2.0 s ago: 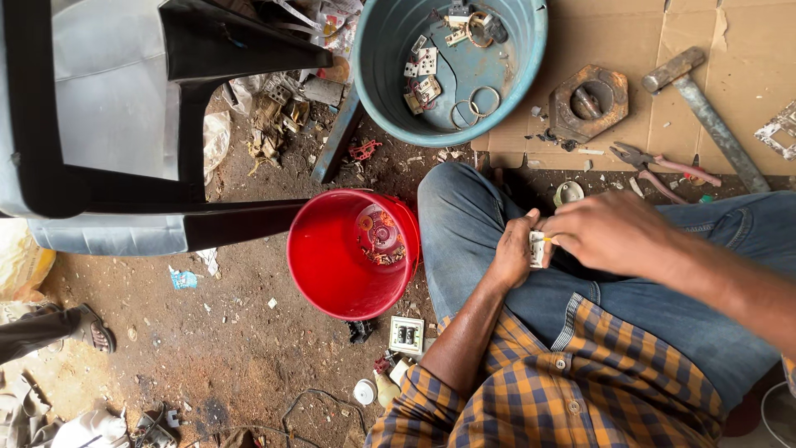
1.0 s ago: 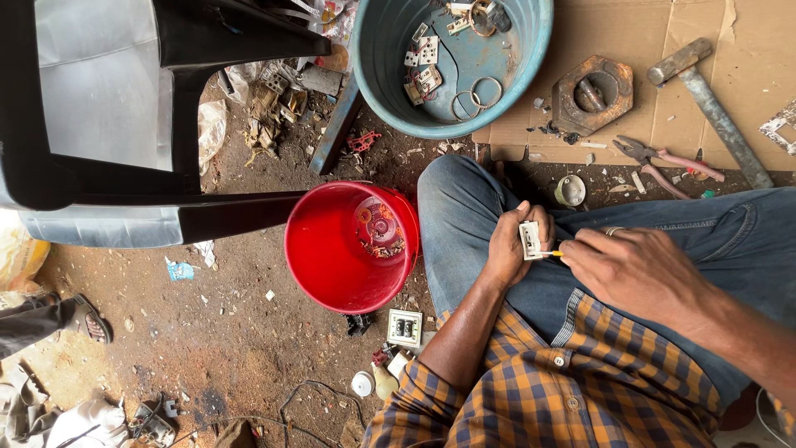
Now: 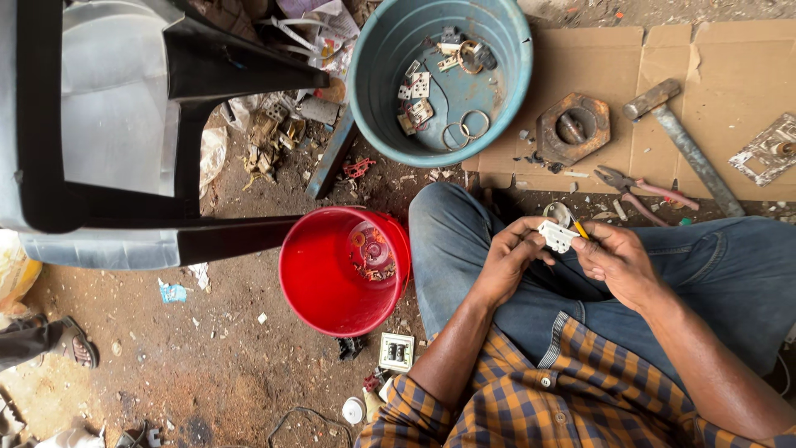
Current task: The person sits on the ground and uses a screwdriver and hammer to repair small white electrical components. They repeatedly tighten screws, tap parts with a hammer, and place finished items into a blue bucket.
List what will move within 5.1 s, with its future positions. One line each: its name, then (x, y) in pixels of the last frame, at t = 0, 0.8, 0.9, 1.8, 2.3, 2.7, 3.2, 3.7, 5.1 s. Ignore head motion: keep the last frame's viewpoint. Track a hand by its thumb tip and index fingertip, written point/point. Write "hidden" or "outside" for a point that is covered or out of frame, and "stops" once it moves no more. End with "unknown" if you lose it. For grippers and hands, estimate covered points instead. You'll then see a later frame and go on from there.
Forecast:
small white socket block: (557, 235) (550, 176) (553, 154) (548, 150) (545, 147) (545, 154) (549, 151) (547, 141) (556, 136)
yellow and green screwdriver: (581, 230) (584, 188) (571, 194) (561, 202) stops
metal-handled hammer: (684, 143) (684, 143) (684, 143) (619, 141) (629, 133) (611, 143) (650, 133) (658, 128) (645, 126)
left hand: (542, 239)/(553, 224) (552, 184)/(547, 171) (556, 163)/(550, 151) (546, 163)/(538, 147) (544, 164)/(537, 148) (543, 164)/(533, 146) (543, 164)/(535, 148) (544, 159)/(534, 144) (538, 148)/(547, 132)
right hand: (576, 244)/(566, 240) (573, 200)/(569, 195) (574, 202)/(565, 188) (630, 153)/(637, 141) (624, 142)/(628, 129) (616, 148)/(626, 134) (623, 141)/(627, 126) (623, 150)/(635, 134) (646, 137)/(650, 122)

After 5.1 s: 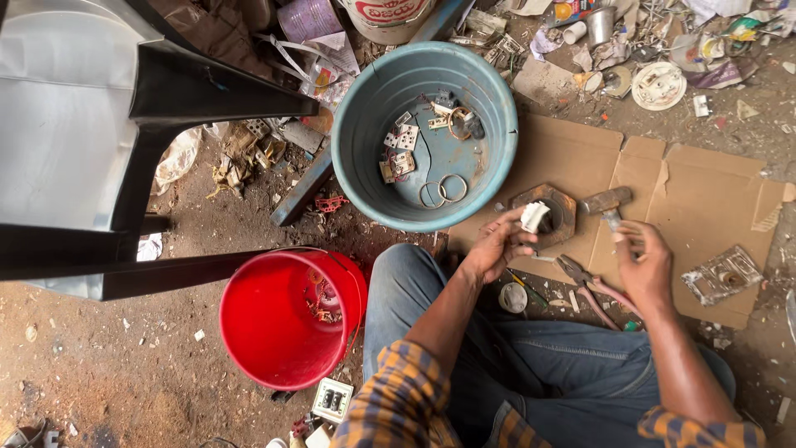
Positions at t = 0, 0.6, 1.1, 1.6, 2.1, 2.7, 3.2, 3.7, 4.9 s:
small white socket block: (534, 217) (548, 331) (530, 372) (516, 362) (468, 348) (471, 358) (432, 386) (389, 416) outside
yellow and green screwdriver: (527, 287) (527, 287) (527, 287) (527, 287) (527, 287) (566, 325) (531, 383) outside (512, 443)
metal-handled hammer: (618, 229) (633, 253) stops
left hand: (515, 225)/(527, 209) (521, 338)/(552, 302) (521, 415)/(527, 388) (509, 371)/(509, 352) (467, 324)/(478, 331) (458, 324)/(471, 335) (420, 342)/(435, 346) (379, 386)/(398, 399) (411, 436)/(435, 435)
right hand: (618, 240)/(624, 225) (572, 344)/(568, 313) (573, 350)/(538, 323) (609, 354)/(582, 331) (553, 292)/(554, 277) (582, 333)/(573, 328) (499, 387)/(500, 372) outside outside/(512, 417)

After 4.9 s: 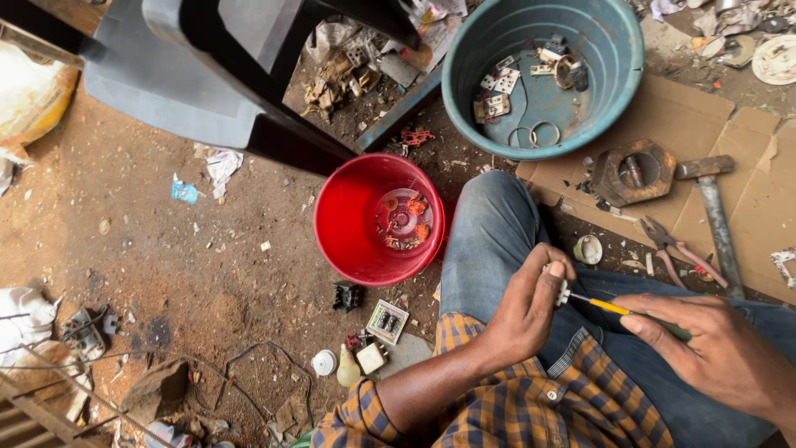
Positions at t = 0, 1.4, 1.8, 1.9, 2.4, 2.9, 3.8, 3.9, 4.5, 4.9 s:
small white socket block: (561, 291) (571, 293) (563, 288) (563, 283) (540, 264) (548, 257) (535, 279) (536, 279) (544, 280) (556, 283)
yellow and green screwdriver: (626, 314) (620, 320) (625, 304) (626, 286) (575, 265) (584, 264) (561, 300) (561, 301) (576, 302) (592, 302)
left hand: (559, 261)/(571, 275) (563, 261)/(582, 285) (555, 258)/(578, 267) (551, 257)/(575, 255) (499, 271)/(531, 256) (427, 231)/(414, 205) (530, 244)/(544, 271) (531, 246)/(544, 272) (530, 250)/(553, 275) (550, 251)/(561, 276)
right hand: (629, 326)/(621, 300) (634, 342)/(619, 314) (634, 318)/(629, 295) (600, 312)/(603, 279) (556, 274)/(553, 255) (558, 271)/(561, 254) (577, 322)/(566, 296) (579, 323)/(566, 297) (587, 321)/(579, 302) (591, 307)/(590, 298)

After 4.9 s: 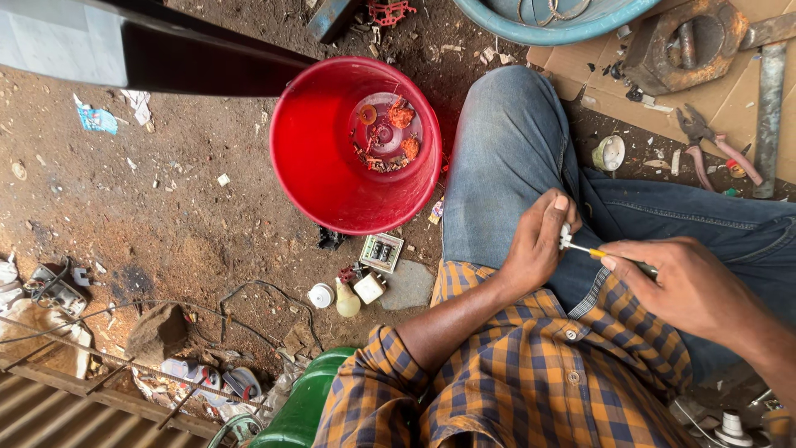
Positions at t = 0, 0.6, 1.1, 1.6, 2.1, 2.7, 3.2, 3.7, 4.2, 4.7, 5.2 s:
yellow and green screwdriver: (607, 256) (610, 249) (609, 247) (600, 244) (606, 241) (598, 238) (596, 236) (598, 239) (590, 231) stops
left hand: (559, 197)/(570, 225) (562, 194)/(575, 219) (563, 192)/(577, 218) (561, 190)/(574, 214) (562, 189)/(578, 215) (562, 188)/(574, 212) (558, 186)/(569, 206) (562, 191)/(574, 213) (558, 185)/(571, 202) stops
right hand: (606, 263)/(602, 249) (614, 262)/(612, 243) (614, 264)/(605, 240) (626, 254)/(610, 230) (622, 251)/(623, 236) (630, 244)/(614, 222) (624, 241)/(612, 223) (608, 244)/(615, 242) (618, 238)/(601, 218) (623, 238)/(624, 239) (621, 239)/(624, 239)

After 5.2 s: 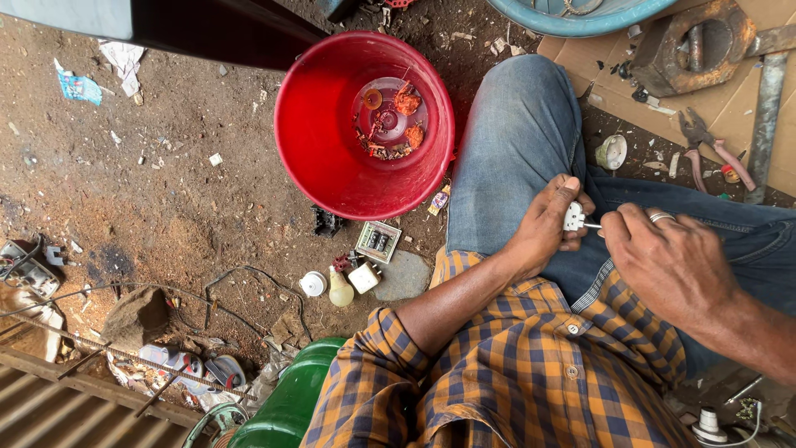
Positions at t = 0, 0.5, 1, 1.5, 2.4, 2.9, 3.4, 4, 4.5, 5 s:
small white socket block: (573, 217) (585, 229) (582, 234) (586, 228) (652, 233) (651, 243) (639, 234) hidden hidden hidden
yellow and green screwdriver: (602, 227) (610, 242) (627, 241) (645, 241) (683, 239) (679, 248) (669, 244) (605, 183) (603, 185) (634, 153)
left hand: (572, 179)/(579, 198) (587, 193)/(590, 214) (579, 189)/(587, 217) (586, 191)/(609, 209) (471, 186)/(490, 209) (363, 159)/(365, 137) (431, 159)/(416, 127) (548, 140)/(548, 108) (544, 136)/(545, 110) (555, 131)/(554, 106)
right hand: (629, 233)/(633, 233) (617, 248)/(611, 239) (622, 253)/(613, 235) (622, 254)/(637, 231) (651, 262)/(664, 217) (658, 274)/(654, 219) (659, 255)/(640, 221) (597, 191)/(599, 180) (604, 190)/(607, 191) (616, 153)/(620, 144)

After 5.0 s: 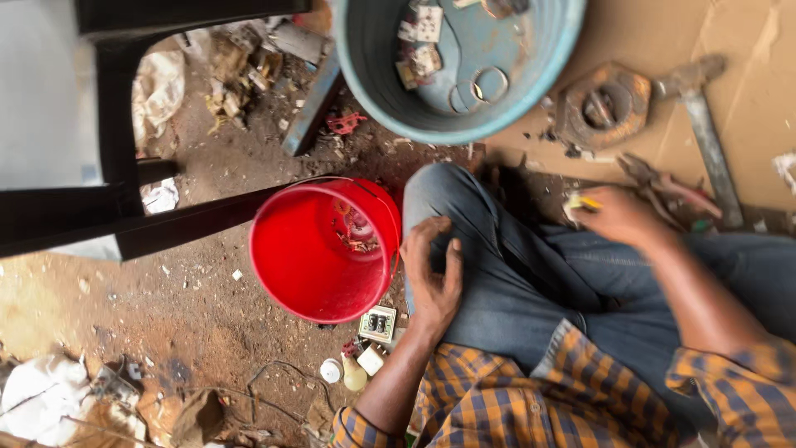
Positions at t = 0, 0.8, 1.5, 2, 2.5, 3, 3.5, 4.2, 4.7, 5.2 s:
yellow and green screwdriver: (592, 204) (609, 222) (603, 221) (708, 283) (691, 389) (677, 381) (594, 314) (568, 204) stops
pink-handled pliers: (660, 188) (660, 188) (660, 188) (660, 188) (660, 188) (660, 188) (660, 188) (640, 190) (705, 296) (586, 409)
beige rectangular switch: hidden hidden (472, 25) (595, 224) (626, 388) (626, 393) (552, 298) (503, 261) (512, 295) (542, 360)
left hand: (456, 242)/(446, 223) (460, 28)/(457, 7) (468, 35)/(459, 24) (561, 236)/(564, 202) (606, 409)/(623, 365) (605, 403)/(607, 372) (551, 289)/(567, 279) (497, 230)/(515, 249) (504, 267)/(530, 287) (531, 332)/(573, 340)
right hand: (573, 208)/(578, 196) (584, 219)/(583, 215) (581, 220)/(579, 214) (650, 273)/(682, 221) (634, 379)/(649, 345) (659, 389)/(610, 374) (569, 318)/(572, 299) (638, 193)/(663, 192) (656, 317)/(640, 298) (604, 443)/(559, 421)

